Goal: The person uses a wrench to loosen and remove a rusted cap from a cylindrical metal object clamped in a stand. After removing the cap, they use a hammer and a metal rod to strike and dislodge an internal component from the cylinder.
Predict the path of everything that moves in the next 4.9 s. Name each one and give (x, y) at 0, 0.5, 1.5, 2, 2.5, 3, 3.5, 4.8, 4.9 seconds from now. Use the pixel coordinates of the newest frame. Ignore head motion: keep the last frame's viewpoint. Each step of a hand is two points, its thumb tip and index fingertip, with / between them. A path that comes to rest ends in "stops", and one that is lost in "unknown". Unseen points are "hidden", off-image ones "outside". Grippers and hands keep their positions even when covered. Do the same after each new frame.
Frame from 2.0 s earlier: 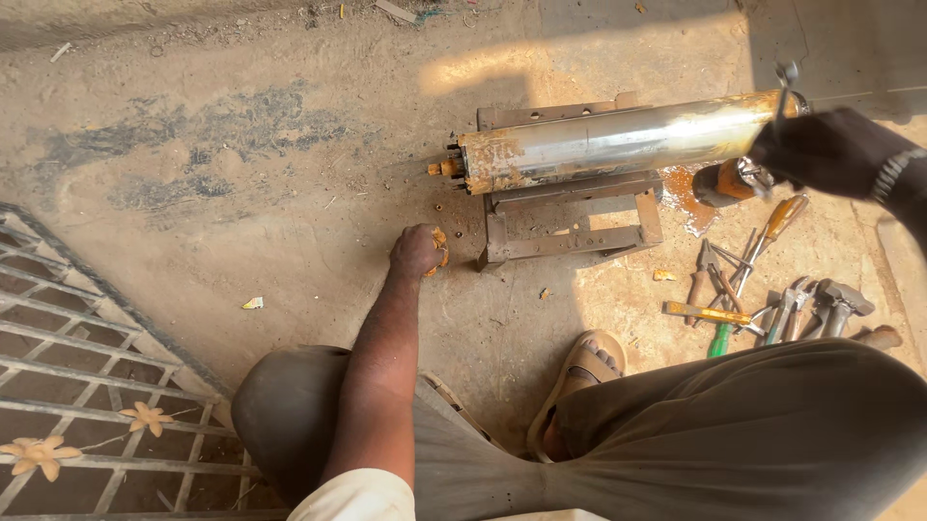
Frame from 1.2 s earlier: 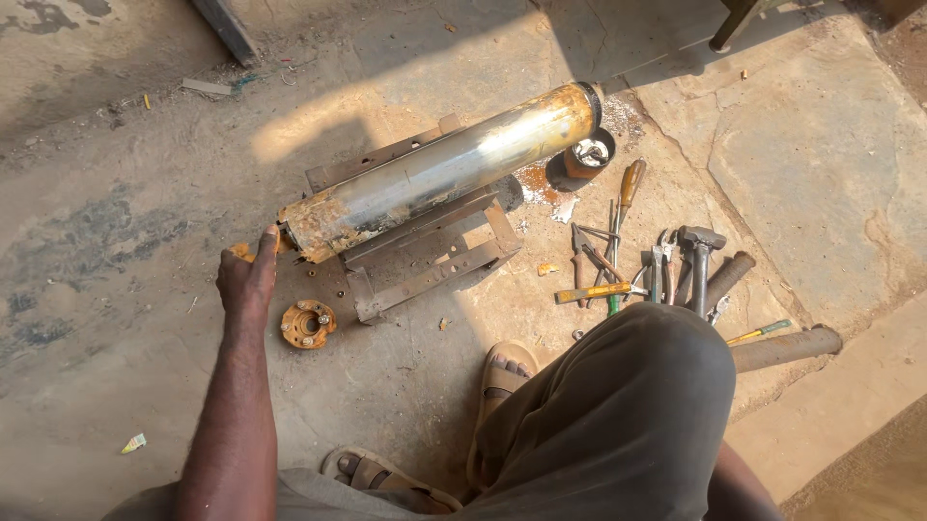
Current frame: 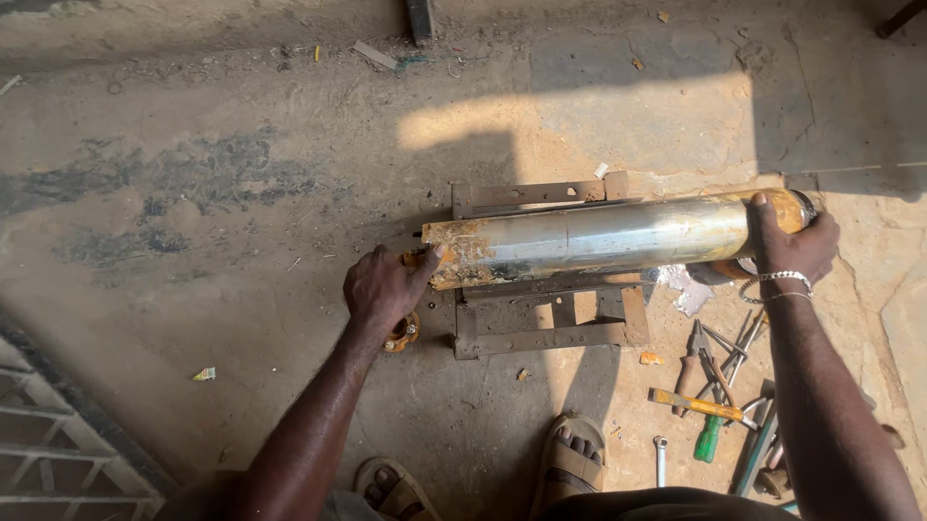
rusty steel cylinder: (614, 237) (571, 240) (619, 251) (529, 297) (492, 304) (504, 302) (511, 299) (565, 275) (572, 272)
yellow chisel: (695, 405) (695, 405) (687, 402) (621, 247) (453, 184) (474, 161) (470, 170) (481, 209) (489, 226)
left hand: (441, 251)/(392, 273) (398, 239)/(398, 226) (418, 240)/(391, 235) (440, 317)/(413, 263) (407, 290)/(371, 229) (417, 311)/(394, 245) (422, 316)/(403, 250) (427, 310)/(413, 259) (448, 288)/(419, 230)
right hand: (755, 196)/(808, 209) (814, 335)/(813, 331) (701, 410)/(702, 409) (724, 187)/(678, 182) (460, 175)/(477, 156) (481, 147)/(503, 134) (474, 163)/(491, 145) (485, 204)/(503, 187) (499, 213)/(519, 202)

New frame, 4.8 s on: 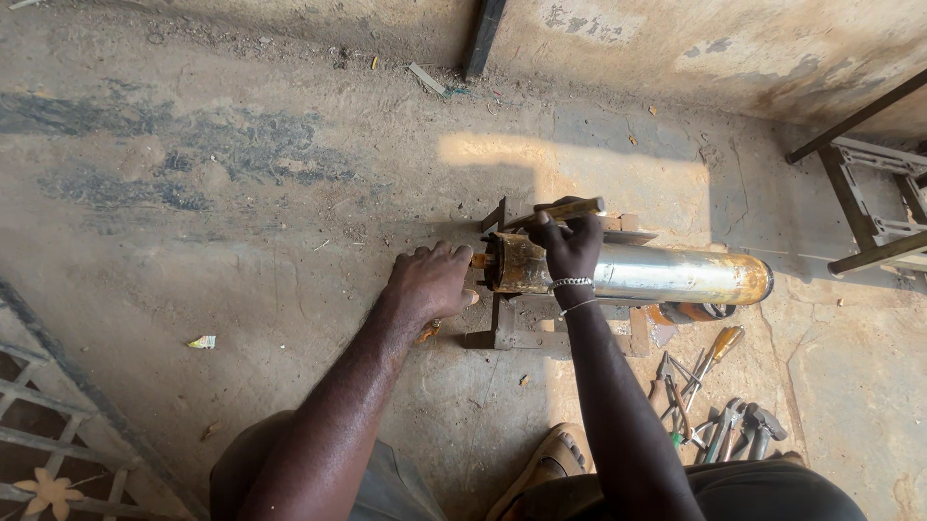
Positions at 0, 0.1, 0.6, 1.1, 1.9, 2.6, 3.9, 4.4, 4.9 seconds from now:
yellow chisel: (555, 214) (572, 225) (529, 248) (548, 176) (582, 190) (541, 201) (551, 202) (570, 196) (571, 206)
left hand: (468, 302)/(453, 257) (486, 286)/(463, 232) (463, 237)/(475, 226) (459, 241)/(479, 251) (485, 241)/(486, 231) stops
right hand: (542, 215)/(557, 205) (563, 222)/(578, 217) (516, 242)/(524, 229) (529, 166)/(540, 163) (568, 187)/(581, 176) (533, 195)/(546, 187) (543, 194)/(555, 184) (565, 188)/(578, 179) (566, 203)/(577, 196)

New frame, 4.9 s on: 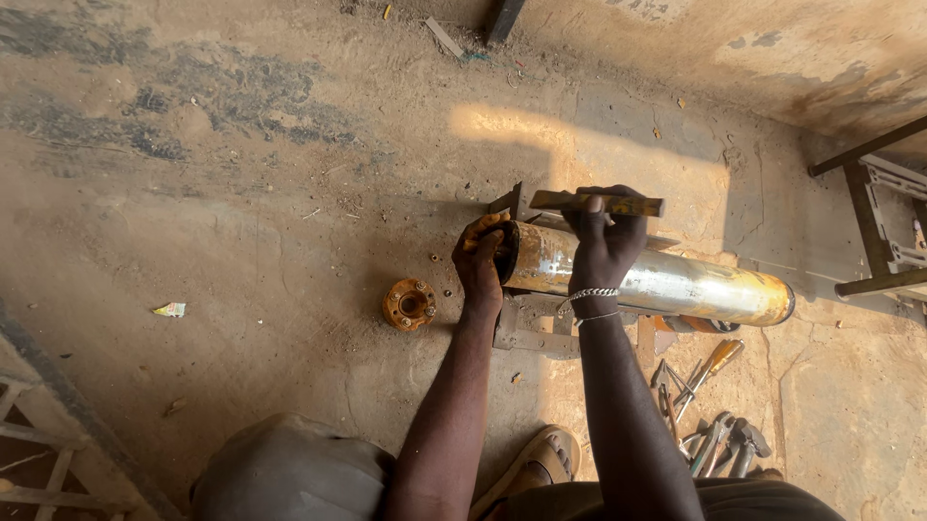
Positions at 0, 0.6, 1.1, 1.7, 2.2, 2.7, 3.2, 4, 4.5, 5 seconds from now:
yellow chisel: (597, 203) (581, 205) (599, 198) (589, 242) (551, 219) (560, 208) (600, 208) (576, 276) (551, 279) (531, 272)
left hand: (497, 233)/(497, 216) (484, 220)/(495, 206) (488, 222)/(482, 202) (478, 216)/(482, 216) (475, 213)/(481, 213) (475, 212)/(481, 210) (477, 213)/(480, 206) (472, 209)/(481, 206) stops
right hand: (593, 199)/(604, 192) (578, 203)/(597, 191) (607, 195)/(619, 186) (575, 244)/(598, 231) (551, 212)/(563, 202) (554, 203)/(573, 194) (585, 204)/(605, 189) (558, 270)/(578, 262) (541, 271)/(553, 261) (526, 269)/(535, 262)

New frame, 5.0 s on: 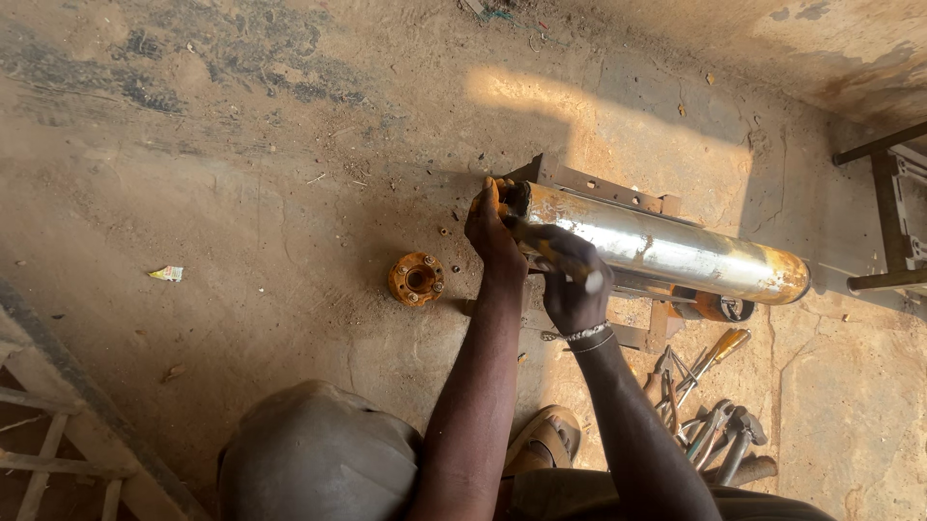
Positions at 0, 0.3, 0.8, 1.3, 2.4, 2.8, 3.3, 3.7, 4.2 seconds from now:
rusty steel cylinder: (660, 247) (661, 249) (664, 251) (672, 252) (666, 253) (655, 250) (641, 246) (674, 259) (674, 259)
yellow chisel: (553, 253) (569, 258) (601, 249) (620, 230) (617, 199) (663, 251) (664, 484) (619, 508) (619, 508)
left hand: (484, 184)/(502, 180) (486, 182)/(500, 180) (486, 181)/(497, 178) (488, 181)/(497, 179) (484, 187)/(494, 185) (475, 182)/(488, 180) (449, 148)/(457, 151) (485, 159)/(482, 154) unknown
right hand: (545, 249)/(556, 242) (558, 253)/(578, 245) (569, 232)/(583, 221) (593, 226)/(613, 212) (582, 192)/(599, 178) (638, 268)/(637, 249) (650, 486)/(651, 485) (683, 467)/(708, 468) (671, 451)/(693, 439)

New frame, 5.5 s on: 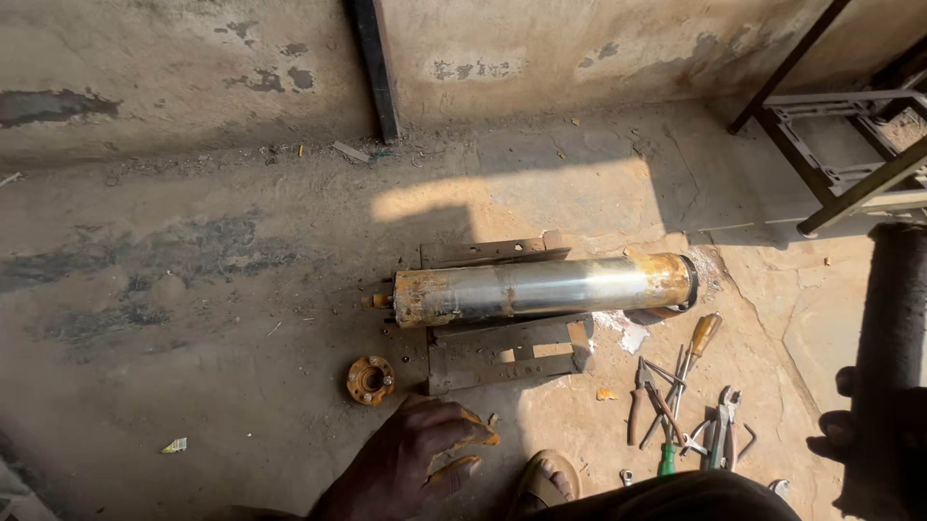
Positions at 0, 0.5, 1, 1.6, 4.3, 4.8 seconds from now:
steel-handled hammer: hidden (566, 283) (609, 302) (125, 219) outside (150, 95)
thick rusty metal rod: (891, 340) (537, 283) (517, 216) (393, 144) (261, 283) (326, 275)
left hand: (469, 468)/(473, 435) (435, 393)/(433, 378) (519, 283)/(513, 286) (348, 158)/(388, 184) (202, 256)/(223, 282) (301, 276)/(309, 263)
right hand: (850, 406)/(811, 388) (552, 385)/(540, 371) (547, 383)/(551, 363) (156, 283)/(139, 263) outside (153, 139)/(173, 143)

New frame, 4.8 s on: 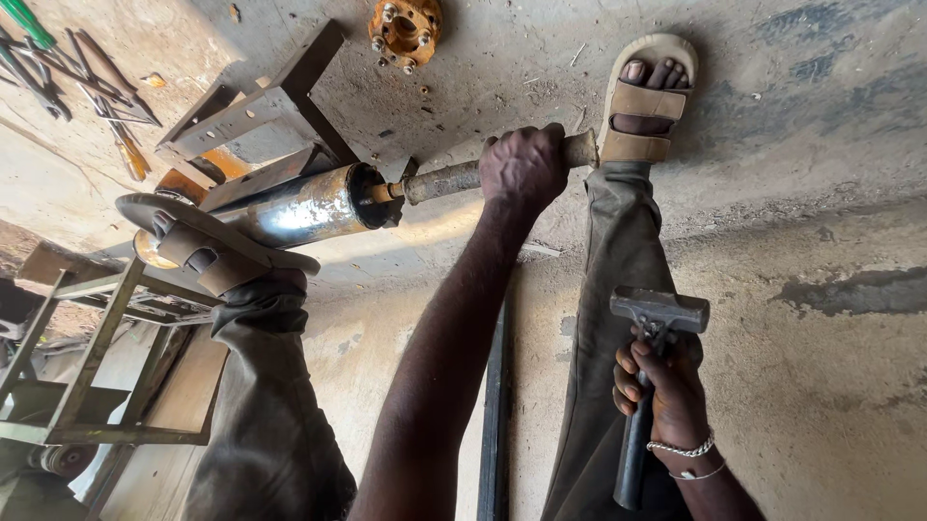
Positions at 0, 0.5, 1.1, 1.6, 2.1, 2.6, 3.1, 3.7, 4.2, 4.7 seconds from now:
steel-handled hammer: (645, 379) outside (735, 300) (695, 305) (689, 320) (843, 316) (630, 227) (709, 273) (716, 259) (722, 245)
thick rusty metal rod: (500, 168) (486, 175) (513, 211) (527, 189) (499, 163) (449, 163) (461, 183) (435, 165) (433, 178) (473, 208)
left hand: (543, 148)/(538, 163) (552, 160)/(538, 160) (569, 198)/(561, 203) (578, 180)/(566, 189) (561, 135)/(553, 148) (502, 130)/(495, 140) (525, 170)/(517, 179) (490, 136)/(482, 145) (483, 156)/(474, 158) (526, 186)/(517, 198)
right hand: (643, 346)/(634, 334) (906, 290)/(863, 276) (699, 266)/(702, 271) (681, 280)/(680, 281) (675, 292)/(670, 292) (792, 295)/(788, 282) (614, 211)/(623, 201) (688, 267)/(693, 259) (803, 247)/(796, 238) (678, 246)/(693, 240)

